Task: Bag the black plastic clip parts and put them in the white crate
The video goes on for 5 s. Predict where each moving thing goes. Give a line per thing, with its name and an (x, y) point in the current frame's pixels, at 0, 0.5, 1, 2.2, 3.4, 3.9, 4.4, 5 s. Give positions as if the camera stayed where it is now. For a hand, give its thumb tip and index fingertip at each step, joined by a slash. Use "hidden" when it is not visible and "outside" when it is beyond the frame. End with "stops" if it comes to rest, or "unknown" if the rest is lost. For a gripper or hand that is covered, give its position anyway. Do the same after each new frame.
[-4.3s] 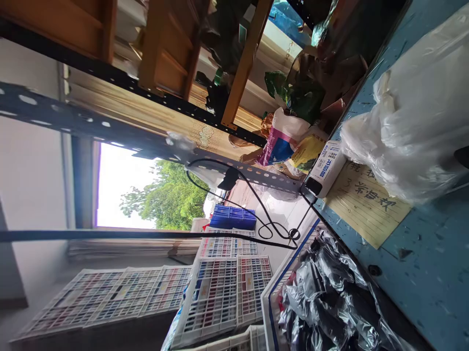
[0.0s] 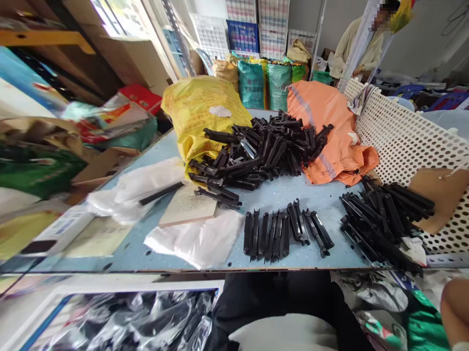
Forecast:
pair of black plastic clips: (319, 232) (319, 232) (319, 232) (289, 235) (319, 220) (319, 220) (319, 220) (282, 234)

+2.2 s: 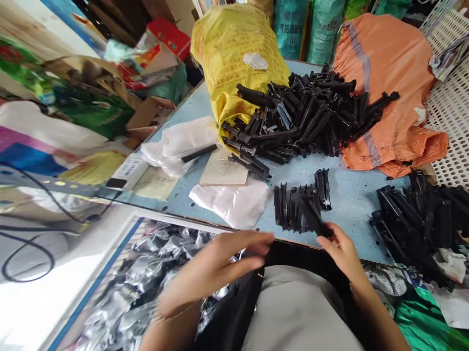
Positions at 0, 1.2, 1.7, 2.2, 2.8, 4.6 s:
pair of black plastic clips: (313, 216) (346, 208) (346, 208) (346, 208) (309, 216) hidden
pair of black plastic clips: (323, 189) (323, 189) (323, 189) (323, 189) (323, 189) (341, 194)

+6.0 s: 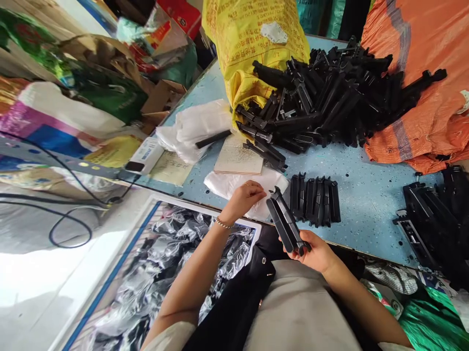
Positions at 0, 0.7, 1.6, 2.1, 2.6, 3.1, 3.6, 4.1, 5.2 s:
pair of black plastic clips: (285, 221) (278, 217) (248, 211) hidden hidden hidden hidden hidden hidden
pair of black plastic clips: (331, 202) (331, 202) (331, 202) (331, 202) (334, 202) (343, 204) (276, 179) (286, 216) (200, 230)
small clear plastic bag: (260, 191) (261, 190) (248, 213) hidden hidden hidden hidden hidden hidden
small clear plastic bag: hidden hidden hidden hidden hidden (265, 192) (250, 194) (272, 196) (199, 230)
left hand: (265, 194)/(263, 196) (252, 193)/(262, 190) (244, 252)/(255, 232) unknown
right hand: (299, 232)/(287, 238) (289, 223)/(275, 229) (274, 255)/(266, 227) (299, 232)/(291, 226) (332, 217)/(343, 201) (346, 223)/(338, 217) (280, 195)/(279, 197) (295, 229)/(280, 229) (260, 247)/(258, 233)

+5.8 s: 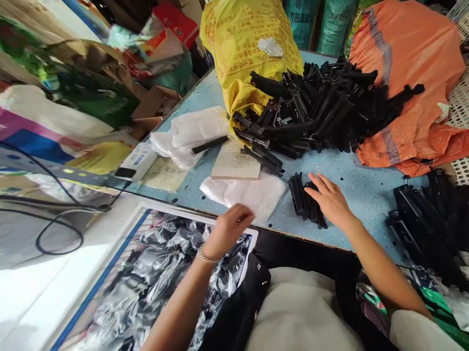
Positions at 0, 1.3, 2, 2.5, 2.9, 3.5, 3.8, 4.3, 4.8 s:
pair of black plastic clips: (314, 205) (286, 218) (243, 228) hidden hidden hidden hidden hidden hidden
pair of black plastic clips: (297, 194) (297, 194) (297, 194) (306, 200) (318, 206) (317, 208) (276, 193) (310, 194) (301, 229)
small clear plastic bag: hidden (264, 199) (245, 230) hidden hidden hidden hidden hidden hidden
small clear plastic bag: hidden hidden hidden hidden hidden hidden hidden (273, 198) (286, 200)
left hand: (250, 216)/(248, 218) (252, 201)/(259, 189) (246, 259)/(256, 241) unknown
right hand: (324, 196)/(308, 189) (284, 233)/(285, 234) (278, 234)/(272, 231) (312, 188)/(303, 185) (334, 207)/(331, 203) (321, 221)/(312, 219) (283, 207)/(274, 208) (312, 208)/(303, 209) (308, 233)/(299, 242)

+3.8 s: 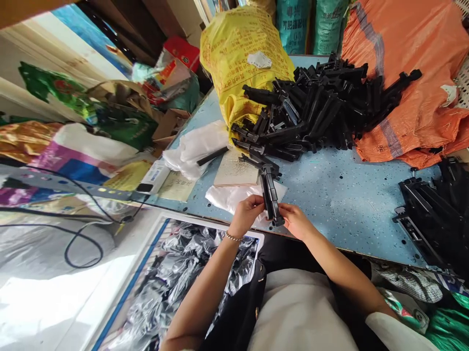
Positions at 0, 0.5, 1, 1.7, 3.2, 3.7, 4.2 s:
pair of black plastic clips: (270, 195) (304, 194) (298, 229) (174, 273) hidden hidden hidden
small clear plastic bag: hidden (269, 200) (280, 202) (182, 269) hidden hidden hidden
left hand: (267, 203)/(265, 204) (267, 206)/(272, 205) (278, 223)/(294, 206) (166, 289)/(169, 285) unknown
right hand: (277, 208)/(271, 210) (306, 208)/(300, 209) (304, 233)/(297, 242) (289, 218)/(292, 211) (291, 220)/(293, 216) (294, 221)/(292, 219) (350, 142)/(349, 142)

